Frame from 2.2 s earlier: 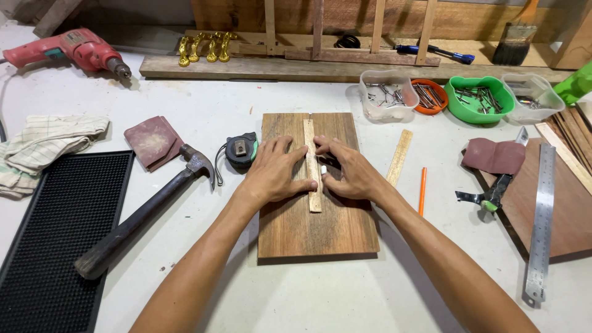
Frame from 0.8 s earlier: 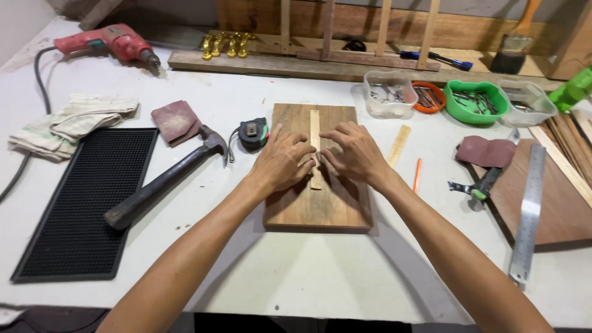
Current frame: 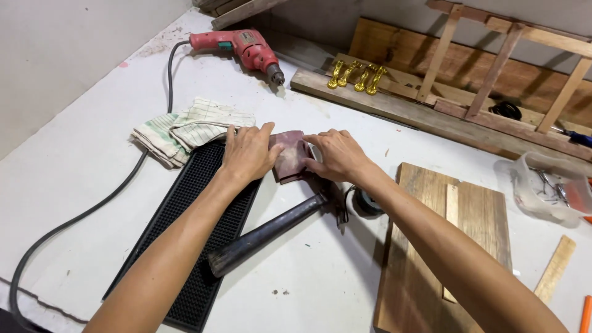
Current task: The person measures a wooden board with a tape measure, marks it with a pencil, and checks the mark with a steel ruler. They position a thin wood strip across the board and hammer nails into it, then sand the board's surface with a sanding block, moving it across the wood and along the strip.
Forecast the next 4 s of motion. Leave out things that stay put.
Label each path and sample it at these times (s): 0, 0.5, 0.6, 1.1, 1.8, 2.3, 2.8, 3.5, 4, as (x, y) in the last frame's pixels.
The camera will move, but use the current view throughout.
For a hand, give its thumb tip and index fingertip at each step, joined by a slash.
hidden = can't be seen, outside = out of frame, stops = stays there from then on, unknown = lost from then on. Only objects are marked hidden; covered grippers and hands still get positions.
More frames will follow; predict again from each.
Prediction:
folded maroon sandpaper: (290, 154) (285, 139) (288, 142) (376, 157) (437, 254) (430, 267) (435, 262) (440, 214) (438, 246)
left hand: (281, 149)/(270, 124) (278, 134)/(270, 95) (284, 137)/(275, 93) (361, 219)/(361, 169) (418, 257)/(459, 254) (441, 311)/(453, 261) (441, 297)/(456, 261) (447, 243)/(460, 213) (449, 280)/(458, 245)
right hand: (307, 163)/(306, 138) (299, 144)/(304, 112) (297, 143)/(305, 112) (398, 167)/(385, 154) (467, 278)/(476, 234) (445, 297)/(455, 236) (448, 316)/(480, 229) (449, 305)/(482, 218) (446, 302)/(476, 219)

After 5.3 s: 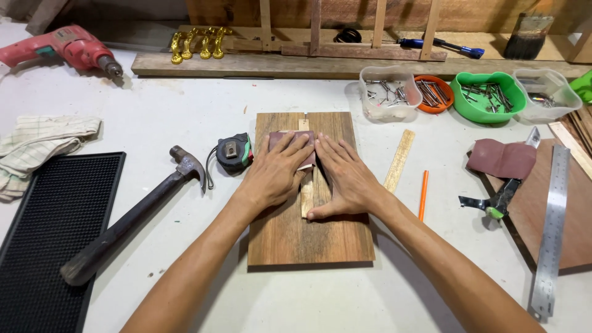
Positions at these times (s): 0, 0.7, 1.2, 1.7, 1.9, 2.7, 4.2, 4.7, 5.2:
folded maroon sandpaper: (292, 150) (292, 134) (289, 192) (291, 133) (291, 151) (289, 136) (288, 188) (294, 149) (296, 178)
thin pale wood strip: (306, 171) (306, 165) (305, 163) (306, 164) (306, 167) (305, 166) (304, 161) (307, 167) (307, 154)
left hand: (310, 169)/(312, 143) (309, 146)/(308, 130) (302, 215)/(306, 193) (306, 146)/(307, 130) (306, 167)/(309, 147) (306, 149)/(306, 132) (303, 211)/(307, 186) (310, 167)/(312, 142) (311, 203)/(315, 175)
right hand: (309, 220)/(321, 140) (308, 217)/(321, 137) (313, 215)/(314, 143) (309, 218)/(322, 137) (310, 216)/(318, 138) (306, 220)/(320, 136) (310, 212)/(316, 139) (309, 214)/(321, 136) (312, 206)/(312, 140)

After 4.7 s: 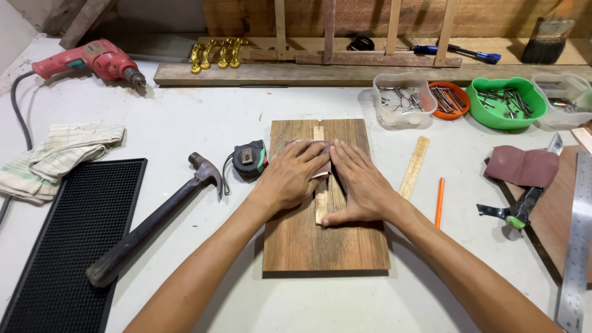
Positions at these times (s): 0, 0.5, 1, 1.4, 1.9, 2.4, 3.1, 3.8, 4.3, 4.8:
folded maroon sandpaper: (308, 159) (310, 193) (309, 170) (310, 149) (305, 216) (311, 139) (304, 204) (279, 195) stops
left hand: (325, 178)/(326, 152) (326, 215)/(330, 186) (326, 189)/(328, 167) (324, 168)/(328, 146) (322, 229)/(326, 209) (327, 151)/(327, 135) (311, 224)/(323, 198) (333, 177)/(317, 174) (326, 170)/(316, 172) (319, 172)/(309, 163)
right hand: (323, 226)/(335, 146) (326, 217)/(327, 150) (324, 222)/(335, 143) (324, 224)/(338, 143) (328, 217)/(334, 147) (325, 222)/(338, 142) (328, 222)/(333, 152) (327, 223)/(332, 151) (324, 212)/(333, 149) (327, 227)/(326, 154)

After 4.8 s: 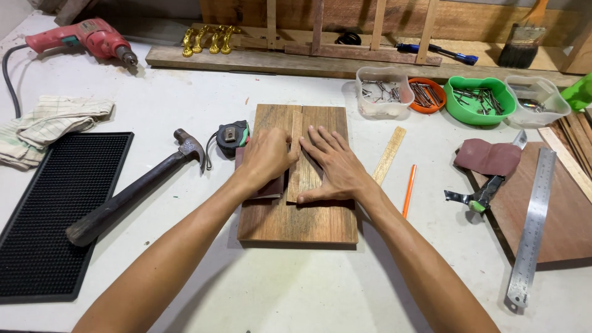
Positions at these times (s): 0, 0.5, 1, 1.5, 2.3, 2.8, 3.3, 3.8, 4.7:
folded maroon sandpaper: (257, 176) (257, 176) (257, 172) (246, 185) (212, 161) (268, 184) (278, 181) (285, 136) (284, 125)
left hand: (295, 156)/(287, 147) (298, 208)/(289, 154) (288, 186)/(284, 138) (245, 230)/(247, 169) (233, 165)/(177, 105) (275, 191)/(297, 173) (280, 194)/(300, 173) (286, 152)/(303, 132) (287, 140)/(302, 122)
right hand: (300, 207)/(303, 139) (301, 207)/(303, 140) (300, 194)/(306, 133) (275, 206)/(254, 156) (253, 156)/(253, 136) (312, 179)/(314, 148) (302, 204)/(307, 156) (299, 203)/(315, 131) (299, 204)/(316, 134)

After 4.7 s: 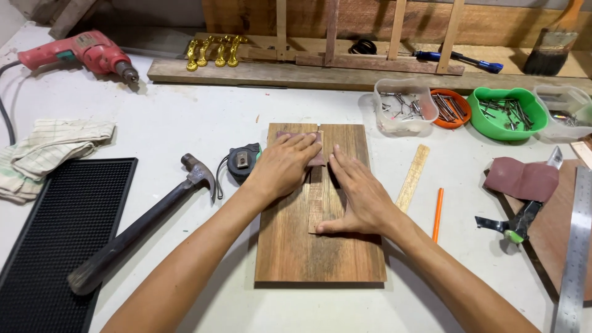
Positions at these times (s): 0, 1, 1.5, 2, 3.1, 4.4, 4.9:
folded maroon sandpaper: (302, 149) (309, 148) (297, 207) (302, 162) (304, 176) stops
left hand: (302, 161)/(318, 141) (313, 161)/(325, 142) (297, 225)/(317, 201) (305, 174)/(318, 154) (309, 191)/(322, 168) (304, 182)/(323, 162) (303, 186)/(323, 163)
right hand: (318, 233)/(334, 154) (319, 234)/(338, 151) (322, 224)/(329, 157) (319, 228)/(329, 158) (321, 221)/(334, 150) (321, 227)/(336, 151) (322, 228)/(337, 151)

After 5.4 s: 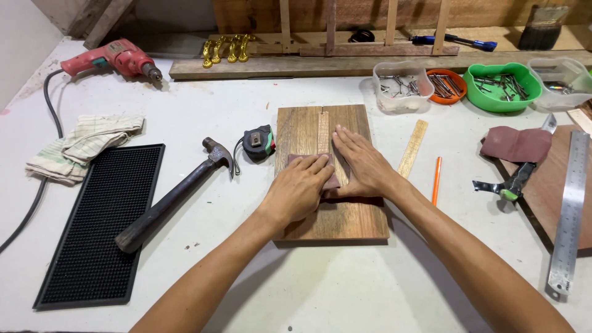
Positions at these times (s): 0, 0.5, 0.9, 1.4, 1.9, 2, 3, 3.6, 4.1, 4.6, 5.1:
folded maroon sandpaper: (313, 172) (316, 125) (307, 180) (309, 154) (309, 145) (306, 157) (302, 194) (305, 196) (307, 146) (306, 146) (299, 165)
left hand: (321, 182)/(329, 164) (318, 135)/(330, 119) (312, 194)/(326, 175) (309, 167)/(325, 148) (310, 158)/(326, 140) (306, 173)/(325, 154) (313, 209)/(327, 194) (312, 205)/(329, 192) (313, 157)/(326, 142) (313, 165)/(326, 141) (317, 175)/(321, 161)
right hand: (329, 198)/(338, 133) (327, 198)/(342, 128) (329, 195)/(331, 137) (328, 198)/(331, 133) (329, 197)/(335, 129) (330, 198)/(333, 131) (334, 148)/(328, 131) (336, 149)/(329, 133) (337, 149)/(330, 132) (324, 180)/(330, 128) (325, 174)/(328, 127)

